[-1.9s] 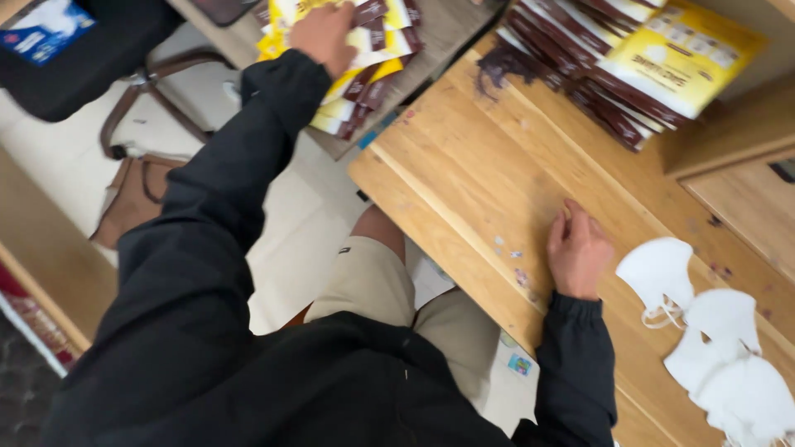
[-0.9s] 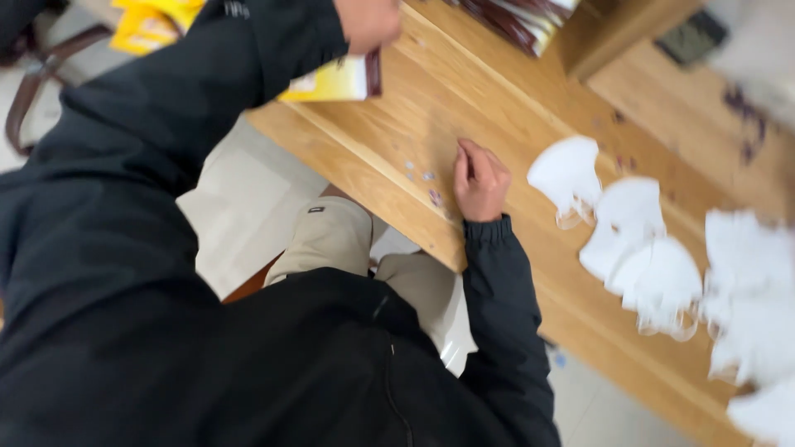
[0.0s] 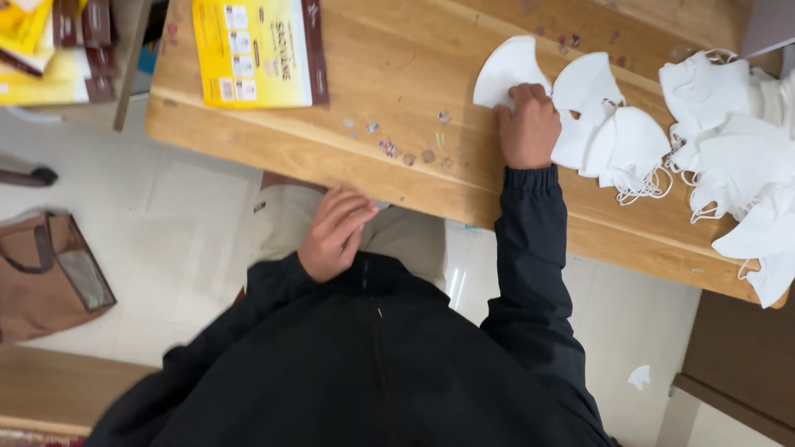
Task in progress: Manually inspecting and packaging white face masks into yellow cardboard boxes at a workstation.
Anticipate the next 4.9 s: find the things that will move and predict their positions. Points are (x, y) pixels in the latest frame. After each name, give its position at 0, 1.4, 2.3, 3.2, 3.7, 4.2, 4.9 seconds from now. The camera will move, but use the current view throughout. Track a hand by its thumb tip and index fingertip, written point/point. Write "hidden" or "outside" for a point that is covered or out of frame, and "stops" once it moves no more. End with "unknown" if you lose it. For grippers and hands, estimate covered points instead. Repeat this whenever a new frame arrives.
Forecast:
white face mask: (509, 72) (487, 101) (487, 101) (364, 101) (337, 117) stops
white face mask: (634, 147) (634, 147) (634, 147) (634, 147) (393, 119) (396, 162) (296, 117)
white face mask: (586, 84) (586, 84) (450, 27) (369, 58) stops
bunch of white face masks: (706, 93) (715, 114) (571, 69) (531, 39) (542, 46) stops
left hand: (358, 218)/(374, 207) (356, 164)/(363, 158) (356, 165)/(364, 157) (376, 158)/(370, 127) (377, 137)/(386, 115) (386, 170)/(385, 161) (266, 118)/(289, 86)
right hand: (504, 109)/(518, 104) (750, 161)/(751, 152) (523, 65)/(516, 66) (545, 35)/(539, 30) (407, 154)/(401, 148) (405, 170)/(422, 138) (357, 126)/(363, 93)

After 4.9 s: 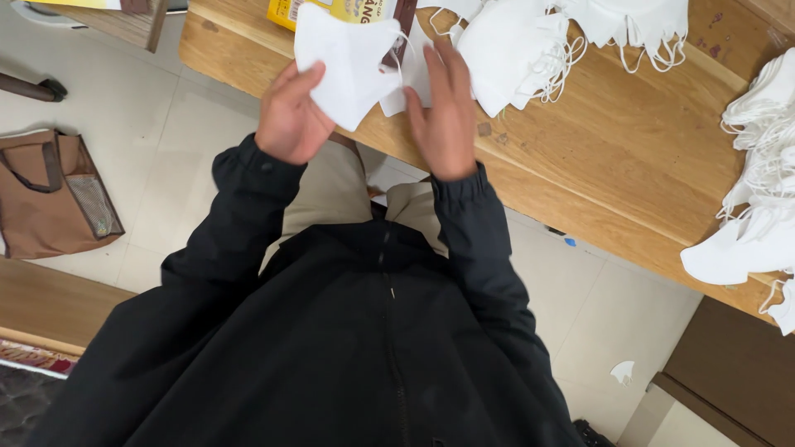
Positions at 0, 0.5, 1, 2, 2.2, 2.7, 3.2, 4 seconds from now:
white face mask: (410, 77) (489, 89) (529, 106) (529, 106) (529, 106) hidden hidden hidden
white face mask: (344, 65) (333, 38) (404, 75) (412, 92) (410, 91) (404, 87) (383, 85) (389, 91)
white face mask: (503, 56) (596, 80) (604, 86) (533, 62) (534, 63) (565, 21) (440, 70) (374, 83)
left hand: (324, 62)/(351, 27) (310, 23)/(328, 4) (377, 54)/(417, 39) (381, 54)/(426, 45) (379, 52)/(430, 51) (363, 43)/(424, 41) (341, 36)/(420, 54) (341, 41)/(412, 49)
right hand: (414, 85)/(429, 47) (486, 103)/(519, 70) (508, 122)/(556, 99) (553, 66)/(605, 10) (553, 66)/(591, 10) (584, 11)/outside (457, 47)/(467, 47) (410, 71)/(399, 61)

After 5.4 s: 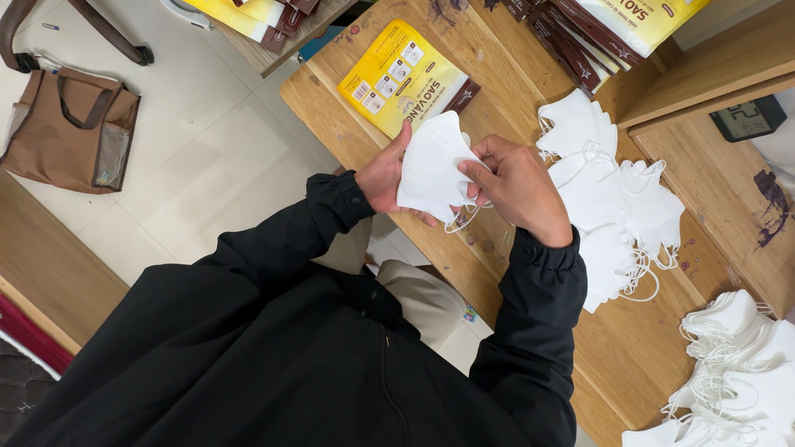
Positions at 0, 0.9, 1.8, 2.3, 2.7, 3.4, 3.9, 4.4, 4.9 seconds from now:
white face mask: (432, 170) (433, 170) (433, 167) (433, 166) (434, 164) (435, 152) stops
left hand: (405, 120)/(465, 155) (406, 120)/(467, 159) (413, 133)/(459, 155) (418, 139)/(459, 155) (418, 141)/(456, 153) (430, 153)/(450, 142) (433, 157)/(451, 140) (422, 144)/(452, 137) (426, 138)/(450, 135)
right hand: (463, 166)/(468, 170) (464, 166)/(470, 170) (465, 162)/(468, 166) (463, 165)/(467, 166) (464, 167)/(468, 163) (473, 153)/(477, 139) (472, 158)/(470, 145) (464, 166)/(464, 152) (483, 169)/(478, 147)

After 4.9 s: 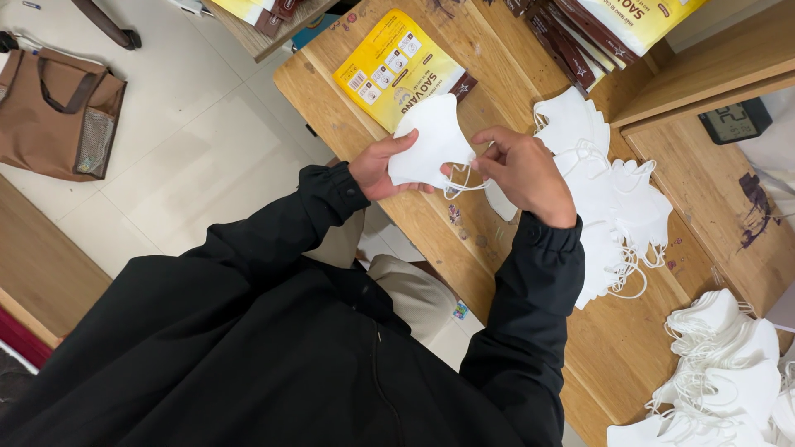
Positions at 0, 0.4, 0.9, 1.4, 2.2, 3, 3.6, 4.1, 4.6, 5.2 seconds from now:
white face mask: (427, 144) (428, 151) (428, 162) (432, 165) (438, 167) (431, 156) (426, 151) (423, 149) (423, 154) (436, 139)
white face mask: (499, 199) (499, 199) (499, 199) (499, 199) (499, 199) (499, 199) (499, 199) (500, 186) (452, 252) (408, 154)
left hand: (423, 132)/(447, 130) (428, 158)/(450, 142) (435, 146)/(458, 151) (438, 170)/(457, 164) (442, 168)/(459, 165) (433, 153)/(458, 143) (423, 149)/(450, 146) (413, 127)/(450, 146) (407, 120)/(451, 147) (406, 120)/(450, 163)
right hand: (479, 165)/(475, 143) (449, 144)/(452, 112) (448, 138)/(448, 101) (452, 140)/(444, 115) (456, 158)/(455, 131) (498, 225)/(504, 212) (497, 211)/(520, 217) (498, 228)/(520, 225) (467, 282)/(464, 271) (434, 147)/(438, 148)

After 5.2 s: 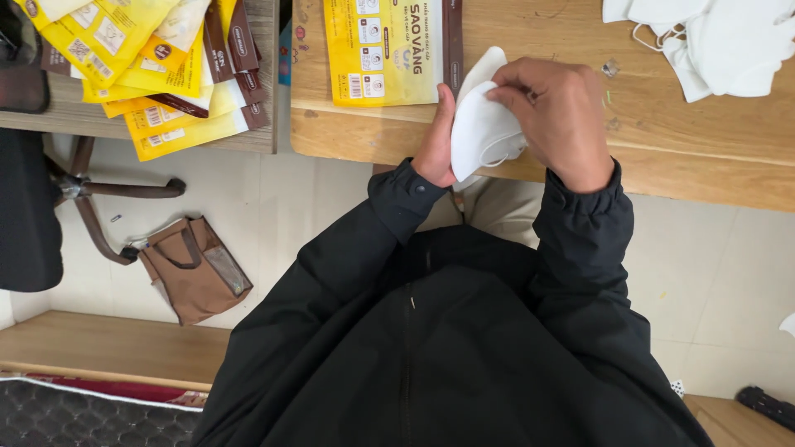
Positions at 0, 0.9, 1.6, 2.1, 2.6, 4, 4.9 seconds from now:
white face mask: (482, 72) (492, 109) (500, 116) (498, 110) (488, 101) (495, 98) (486, 106)
white face mask: (482, 128) (507, 106) hidden hidden hidden hidden hidden
white face mask: hidden hidden hidden hidden hidden (607, 48) (489, 108)
left hand: (441, 84)/(513, 80) (494, 125)/(505, 98) (496, 117)/(511, 91) (494, 110)/(507, 74) (487, 93)/(500, 60) (486, 93)/(504, 61) (443, 82)/(503, 59)
right hand: (492, 88)/(498, 86) (506, 78)/(514, 60) (524, 116)/(534, 75) (589, 119)/(586, 89) (554, 96)/(553, 84) (651, 38)/(656, 35) (537, 90)/(540, 93)

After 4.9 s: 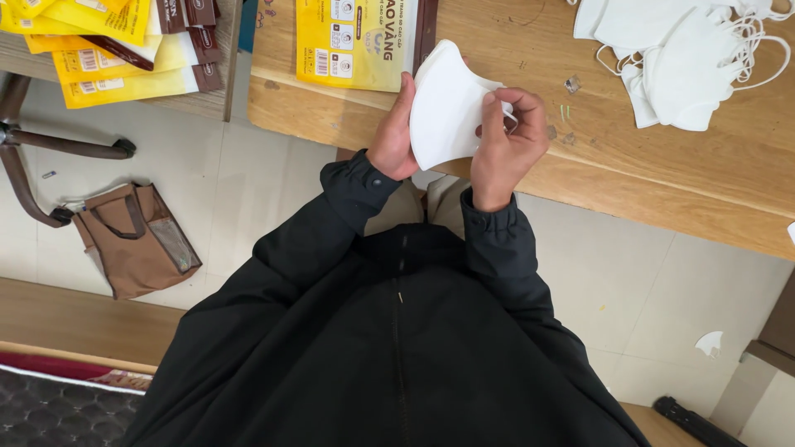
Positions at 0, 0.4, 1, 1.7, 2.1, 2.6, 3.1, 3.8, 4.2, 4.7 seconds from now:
white face mask: (445, 104) (451, 104) (451, 104) (455, 105) (451, 101) (435, 117) (442, 120) (450, 123) stops
left hand: (404, 74)/(466, 60) (420, 86)/(467, 72) (458, 107)/(469, 86) (451, 101)/(465, 84) (451, 100)/(465, 79) (466, 119)/(471, 91) (465, 121)/(469, 96) (465, 125)/(472, 104) stops
right hand: (494, 96)/(497, 99) (496, 94)/(500, 95) (497, 97)/(504, 94) (500, 126)/(506, 108) (522, 101)/(532, 78) (451, 92)/(436, 57) (453, 92)/(436, 70) (467, 90)/(460, 57) (462, 96)/(456, 62) (466, 98)/(463, 66)

